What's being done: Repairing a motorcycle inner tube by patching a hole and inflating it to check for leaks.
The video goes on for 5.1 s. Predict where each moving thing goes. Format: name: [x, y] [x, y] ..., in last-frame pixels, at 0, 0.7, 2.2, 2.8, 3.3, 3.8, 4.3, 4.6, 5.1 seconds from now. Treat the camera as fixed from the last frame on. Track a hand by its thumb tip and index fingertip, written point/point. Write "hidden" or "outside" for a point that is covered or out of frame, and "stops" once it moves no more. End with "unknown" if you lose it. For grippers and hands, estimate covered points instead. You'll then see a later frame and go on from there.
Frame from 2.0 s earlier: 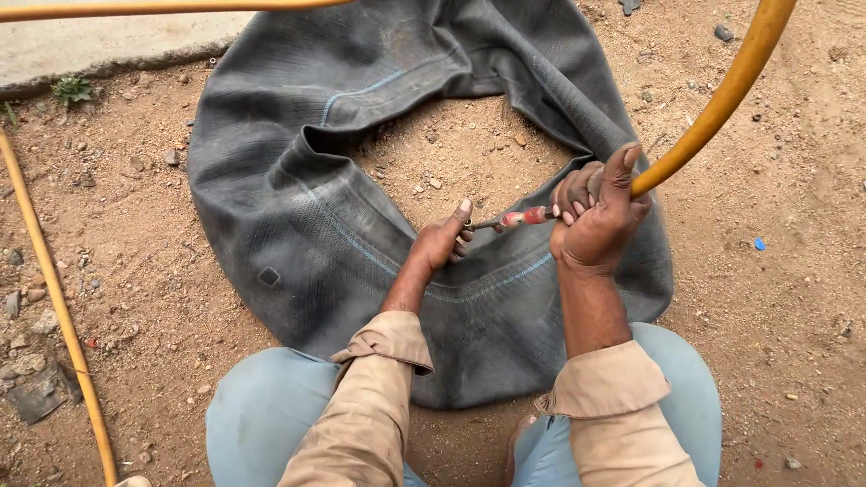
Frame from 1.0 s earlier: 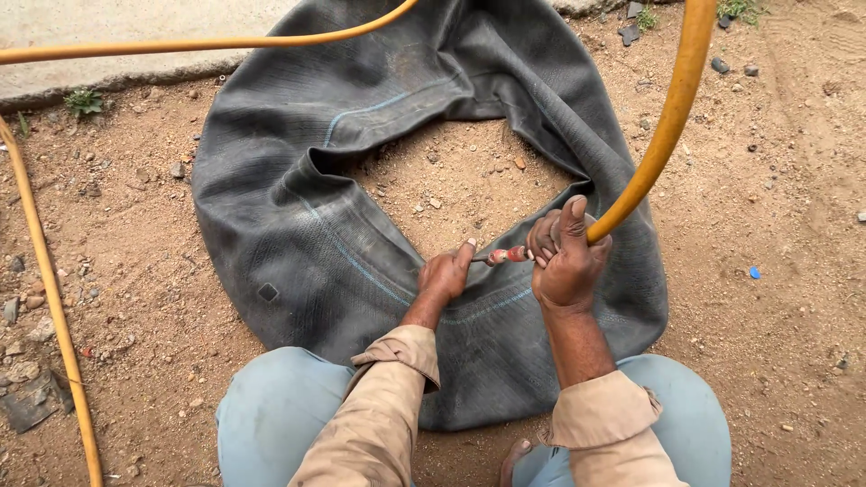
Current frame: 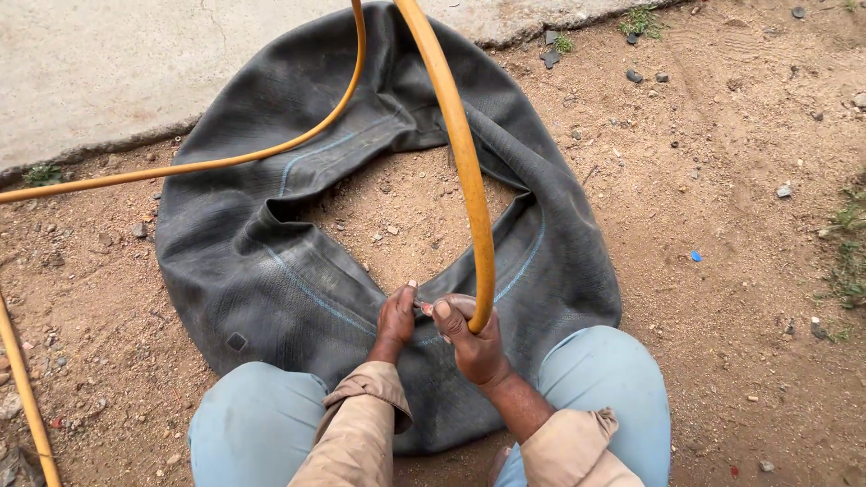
yellow air hose with nozzle: [470, 169] [505, 171] [531, 175] [477, 191] [347, 205] [375, 193] [367, 187] [390, 183] [425, 186]
black rubber inner tube: [304, 271] [298, 277] [286, 288] [295, 283] [288, 286] [285, 287] [286, 287] [296, 284] [304, 285]
left hand: [411, 283]/[416, 295] [409, 285]/[412, 288] [419, 289]/[409, 311] [419, 285]/[399, 302] [405, 297]/[399, 302] [408, 292]/[396, 312] [402, 290]/[392, 311] [403, 290]/[401, 313] [418, 293]/[411, 318]
right hand: [441, 301]/[435, 325] [424, 309]/[422, 323] [416, 316]/[416, 336] [409, 329]/[410, 335] [389, 364]/[398, 352] [398, 343]/[411, 349] [407, 345]/[412, 349] [411, 348]/[404, 341] [414, 341]/[408, 341]

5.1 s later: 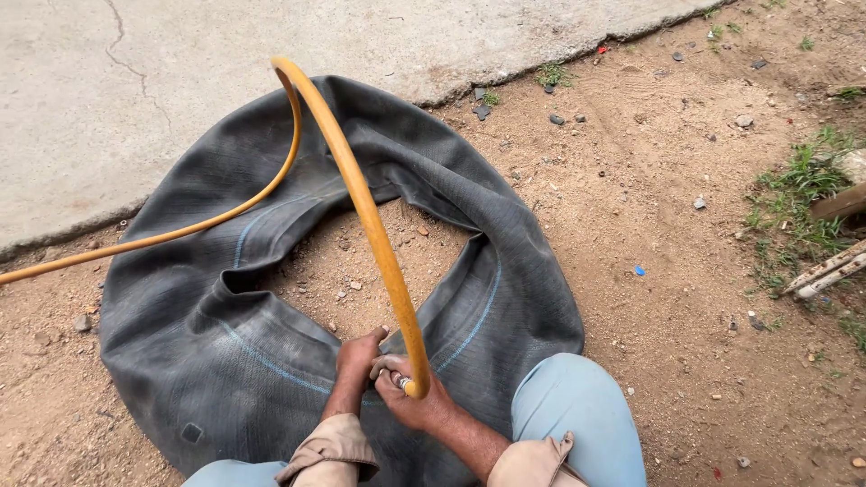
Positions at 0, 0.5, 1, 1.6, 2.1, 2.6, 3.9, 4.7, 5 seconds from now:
yellow air hose with nozzle: [372, 226] [350, 242] [372, 234] [364, 237] [367, 233] [374, 233] [376, 215] [373, 218] [396, 209]

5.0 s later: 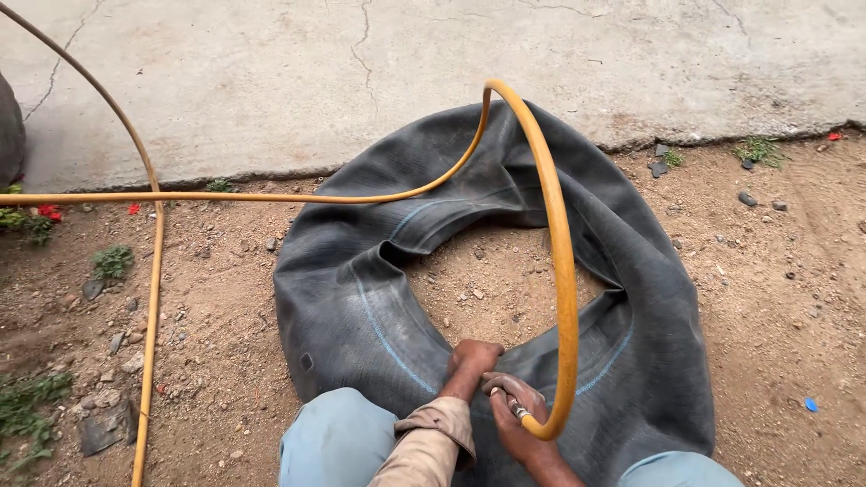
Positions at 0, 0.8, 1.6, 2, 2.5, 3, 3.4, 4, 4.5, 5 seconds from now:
yellow air hose with nozzle: [560, 243] [567, 242] [556, 243] [551, 246] [545, 249] [547, 245] [539, 244] [541, 242] [535, 244] [523, 247]

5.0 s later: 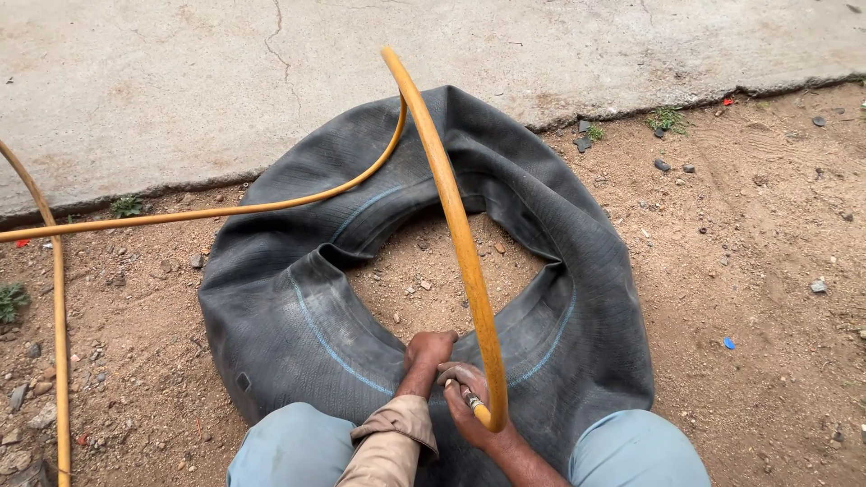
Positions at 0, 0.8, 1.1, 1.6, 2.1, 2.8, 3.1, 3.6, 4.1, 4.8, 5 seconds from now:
yellow air hose with nozzle: [459, 227] [416, 221] [435, 219] [400, 219] [427, 218] [425, 220] [422, 217] [439, 219] [444, 217] [465, 209] [473, 206]
left hand: [456, 336]/[441, 346] [443, 342]/[430, 356] [447, 339]/[434, 356] [436, 348]/[423, 354] [441, 341]/[426, 357] [443, 343]/[425, 359] [445, 342]/[427, 359] [448, 343]/[432, 358] [452, 341]/[433, 355] [453, 338]/[443, 361] [453, 337]/[443, 358]

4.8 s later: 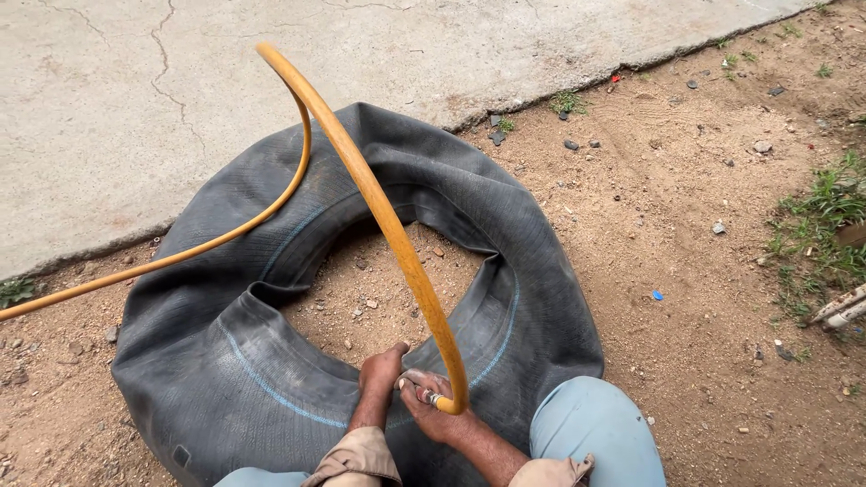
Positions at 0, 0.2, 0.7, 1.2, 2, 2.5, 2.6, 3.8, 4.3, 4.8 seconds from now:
yellow air hose with nozzle: [386, 216] [392, 212] [411, 204] [409, 201] [403, 201] [383, 202] [381, 198] [410, 197] [441, 187] [433, 189]
right hand: [401, 383]/[406, 389] [402, 382]/[404, 388] [405, 376]/[406, 374] [407, 374]/[408, 376] [407, 377]/[408, 375] [406, 375]/[410, 365] [406, 374]/[410, 368] [409, 364]/[415, 375] stops

